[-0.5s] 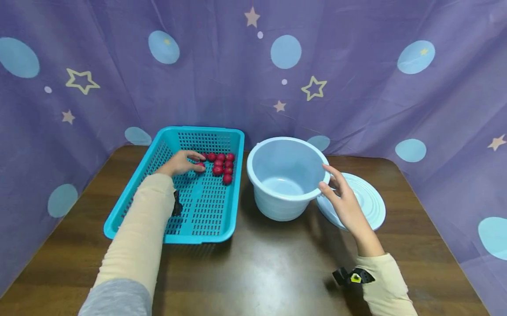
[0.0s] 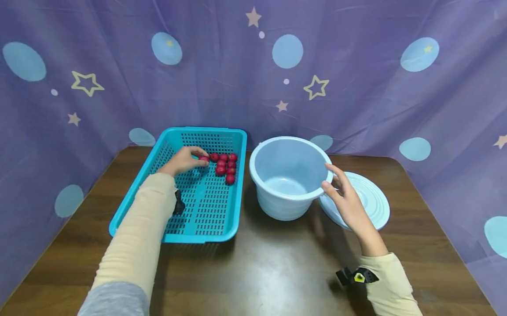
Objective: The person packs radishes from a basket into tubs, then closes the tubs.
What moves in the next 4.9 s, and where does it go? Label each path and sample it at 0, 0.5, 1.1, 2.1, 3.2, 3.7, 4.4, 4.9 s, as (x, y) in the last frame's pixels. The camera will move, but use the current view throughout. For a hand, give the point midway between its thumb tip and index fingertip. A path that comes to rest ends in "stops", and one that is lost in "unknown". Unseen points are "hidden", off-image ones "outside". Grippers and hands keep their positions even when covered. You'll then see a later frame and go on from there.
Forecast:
small red radish: (204, 161) (207, 148) (220, 145) (253, 143) (262, 162) (290, 178) stops
left hand: (202, 160) (205, 147) (218, 144) (250, 145) (262, 165) (260, 164) (241, 148) (224, 156)

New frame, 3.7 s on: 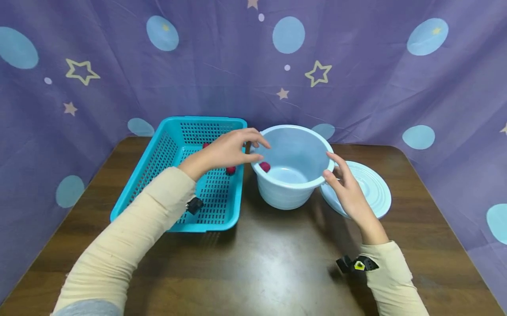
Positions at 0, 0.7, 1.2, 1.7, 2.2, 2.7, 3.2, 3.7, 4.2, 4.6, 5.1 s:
small red radish: (221, 161) (221, 161) (221, 161) (221, 160) (221, 160) (219, 160) (219, 150) (222, 141) (229, 137) (242, 139) (257, 145)
left hand: (260, 155) (241, 139) (223, 147) (219, 155) (218, 161) (217, 160) (217, 150) (220, 142) (226, 138) (239, 141) (254, 147)

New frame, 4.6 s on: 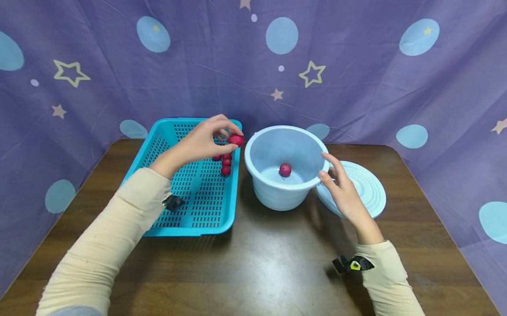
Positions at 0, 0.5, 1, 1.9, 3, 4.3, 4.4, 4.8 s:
small red radish: (236, 140) (251, 146) (258, 154) (268, 173) stops
left hand: (233, 142) (248, 148) (254, 157) (252, 151) (222, 151) (221, 170) stops

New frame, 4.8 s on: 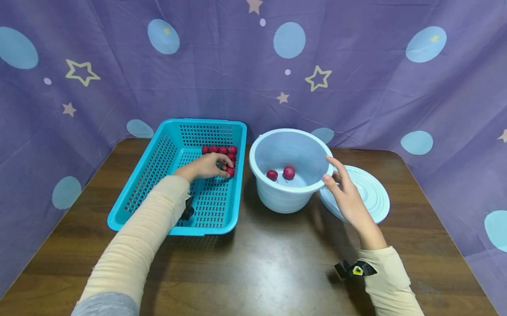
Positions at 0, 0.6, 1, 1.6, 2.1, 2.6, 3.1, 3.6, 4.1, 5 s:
small red radish: (230, 172) (230, 167) (228, 165) (235, 148) (245, 140) (251, 132) (258, 135) (273, 143) (289, 161) (290, 174)
left hand: (225, 172) (225, 168) (222, 164) (230, 145) (237, 140) (246, 134) (255, 137) (269, 144) (286, 164) (287, 176)

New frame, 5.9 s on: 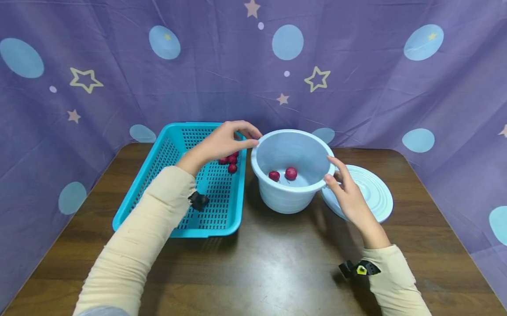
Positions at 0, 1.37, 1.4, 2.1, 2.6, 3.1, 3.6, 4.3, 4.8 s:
small red radish: (232, 168) (232, 168) (232, 168) (232, 167) (231, 168) (230, 165) (232, 153) (234, 141) (245, 141)
left hand: (254, 141) (230, 160) (230, 161) (229, 167) (228, 169) (228, 165) (228, 152) (230, 141) (241, 143)

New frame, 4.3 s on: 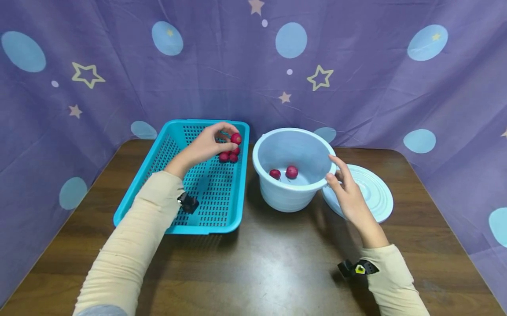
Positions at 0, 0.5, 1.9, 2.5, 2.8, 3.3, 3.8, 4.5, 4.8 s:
small red radish: (236, 139) (247, 139) (285, 164) (285, 170) hidden hidden hidden hidden hidden
left hand: (232, 139) (243, 141) (282, 166) (282, 172) (280, 166) (262, 143) (241, 138) (228, 145) (224, 149)

